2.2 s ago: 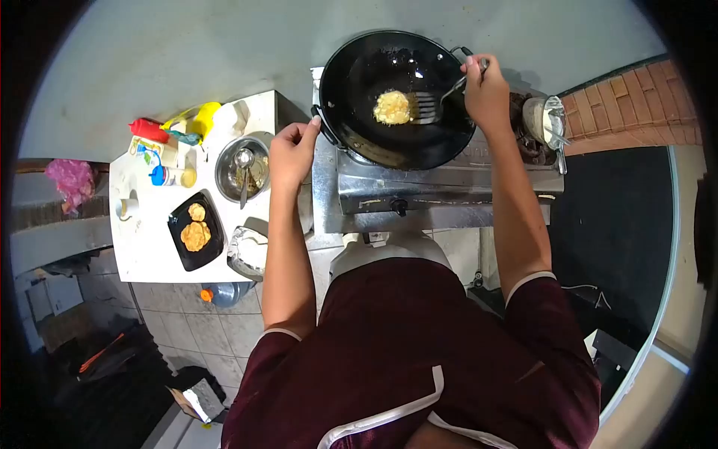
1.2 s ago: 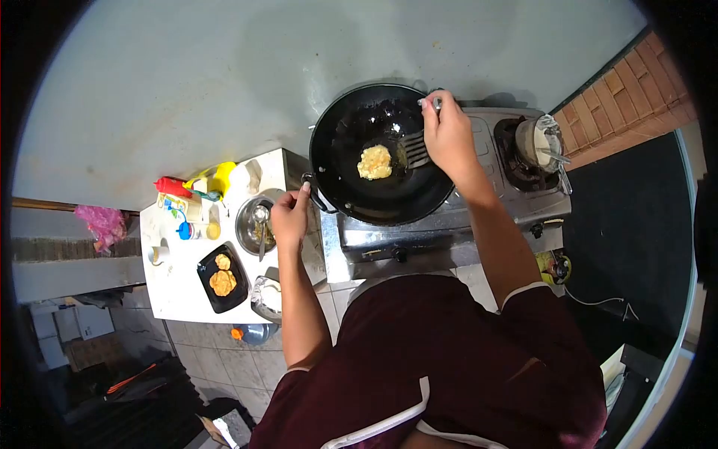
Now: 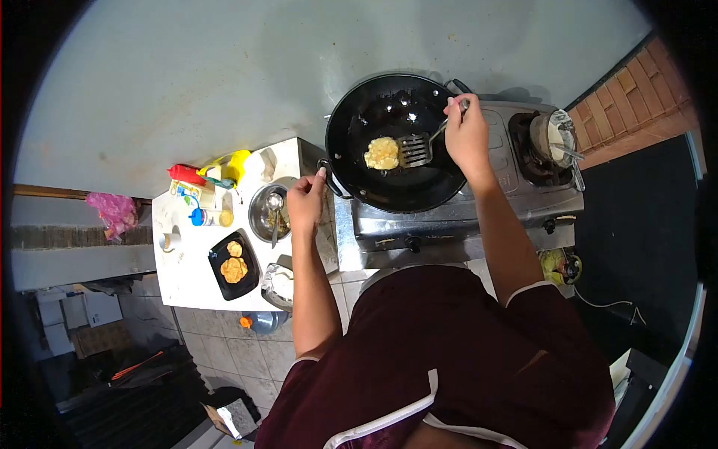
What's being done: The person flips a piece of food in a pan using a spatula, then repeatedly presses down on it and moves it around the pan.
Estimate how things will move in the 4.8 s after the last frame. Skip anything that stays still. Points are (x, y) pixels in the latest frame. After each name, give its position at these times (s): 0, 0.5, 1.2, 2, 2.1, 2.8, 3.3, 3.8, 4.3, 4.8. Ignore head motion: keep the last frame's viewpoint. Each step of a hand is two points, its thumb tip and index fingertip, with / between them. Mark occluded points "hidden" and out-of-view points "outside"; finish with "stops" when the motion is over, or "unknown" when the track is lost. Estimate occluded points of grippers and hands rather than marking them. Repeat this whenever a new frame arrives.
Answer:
slotted metal spatula: (431, 140) (422, 144) (434, 127) (442, 137) (440, 143) (430, 139) (431, 145) (426, 144) (419, 102) (423, 123)
pale golden fritter: (383, 154) (371, 158) (393, 154) (396, 153) (397, 152) (385, 152) (385, 155) (376, 155) (393, 154) (395, 166)
right hand: (449, 102)/(454, 104) (451, 101)/(456, 103) (439, 89)/(445, 87) (444, 86)/(452, 85) (442, 89)/(449, 88) (446, 98)/(452, 98) (446, 99)/(453, 99) (445, 100)/(451, 100) (434, 77)/(435, 75) (427, 76)/(430, 77)

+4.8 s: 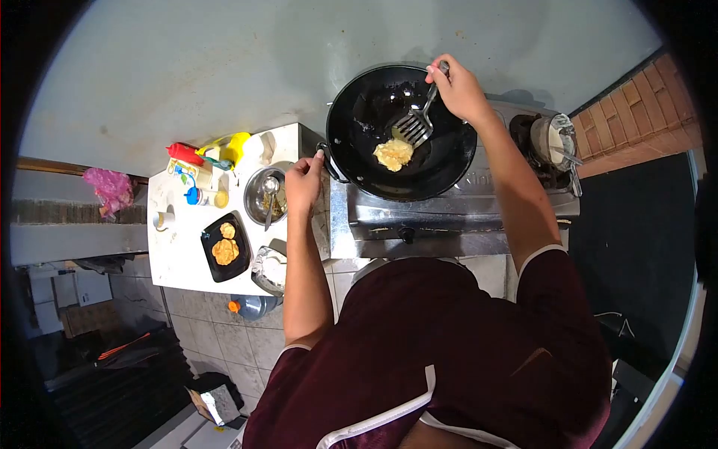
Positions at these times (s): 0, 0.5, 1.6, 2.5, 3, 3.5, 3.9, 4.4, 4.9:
slotted metal spatula: (425, 113) (428, 122) (428, 133) (426, 133) (433, 137) (442, 144) (432, 147) (423, 133) (418, 130)
pale golden fritter: (394, 154) (388, 153) (380, 158) (377, 149) (379, 147) (392, 143) (392, 143) (384, 132) (371, 137)
right hand: (433, 68)/(436, 69) (440, 75)/(444, 76) (447, 81)/(450, 84) (443, 81)/(450, 81) (450, 84)/(456, 85) (436, 82)/(447, 83) (437, 95)/(447, 92) (445, 98)/(453, 100) (451, 95)/(456, 99)

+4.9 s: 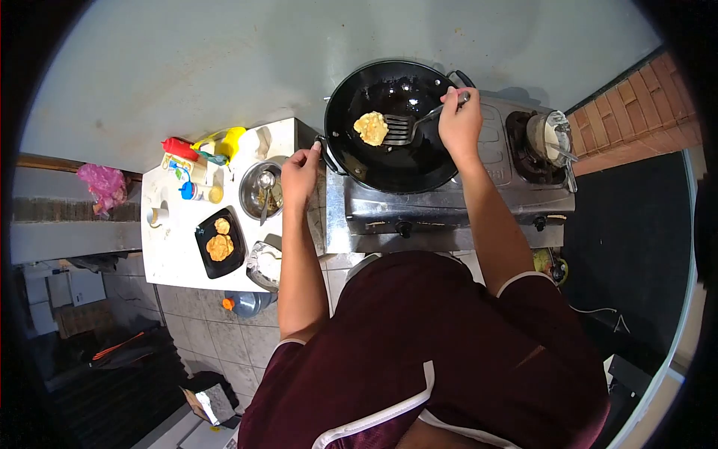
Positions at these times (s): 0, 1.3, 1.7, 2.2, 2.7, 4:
slotted metal spatula: (417, 123) (413, 112) (447, 107) (449, 114) (443, 98) (442, 113)
pale golden fritter: (371, 128) (395, 133) stops
right hand: (451, 89)/(455, 94) (435, 102)/(439, 100) (463, 98)/(467, 97) (459, 87)/(463, 85) (453, 84)/(458, 82) (452, 88)/(457, 90)

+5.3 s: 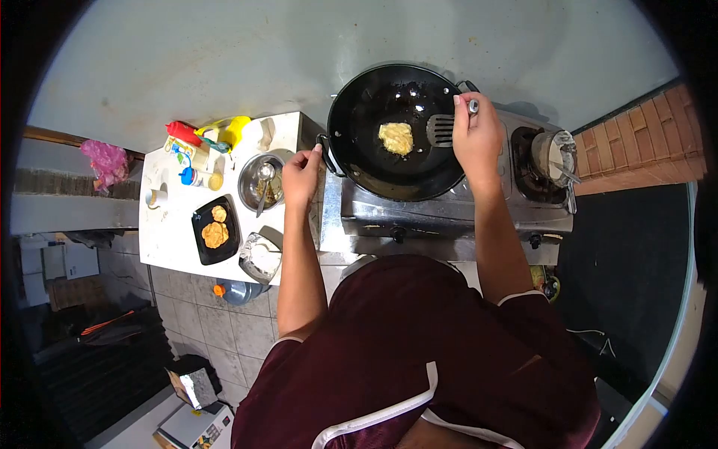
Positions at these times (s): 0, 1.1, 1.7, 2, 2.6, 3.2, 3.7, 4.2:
slotted metal spatula: (449, 127) (450, 131) (447, 136) (443, 142) (454, 141) (489, 129) (485, 152) (469, 157)
left hand: (318, 147)/(320, 162) (319, 148)/(321, 162) (319, 148)/(321, 162) (320, 148)/(321, 163) (318, 149)/(320, 162) (319, 135)/(319, 143) (307, 137)/(313, 146) (313, 143)/(310, 148)
right hand: (459, 100)/(464, 100) (465, 104)/(471, 103) (468, 125)/(470, 122) (472, 139)/(472, 137) (498, 132)/(495, 132) (528, 139)/(524, 140) (516, 157)/(518, 161) (501, 159)/(504, 159)

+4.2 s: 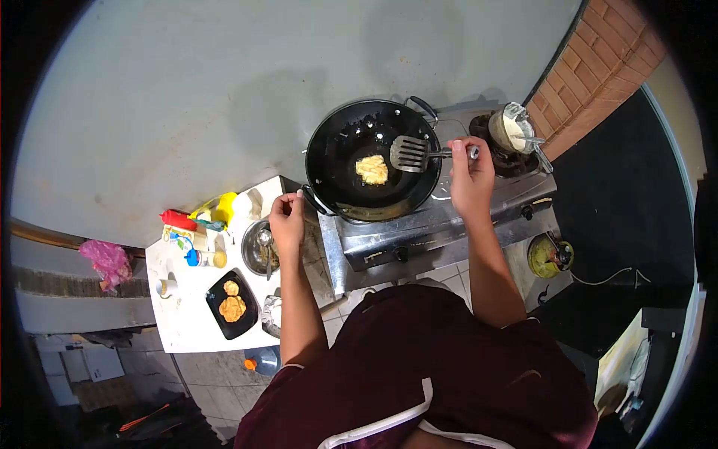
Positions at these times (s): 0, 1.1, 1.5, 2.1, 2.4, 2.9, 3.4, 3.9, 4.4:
slotted metal spatula: (430, 155) (380, 149) (395, 136) (382, 137) (382, 144) (381, 148) (383, 143) (398, 141) (402, 151)
right hand: (456, 145)/(459, 145) (400, 146)/(399, 144) (413, 135)/(411, 133) (403, 137)/(399, 132) (401, 142)/(398, 137) (400, 148)/(398, 145) (405, 145)/(403, 141) (425, 131)/(423, 129) (423, 123)/(425, 125)

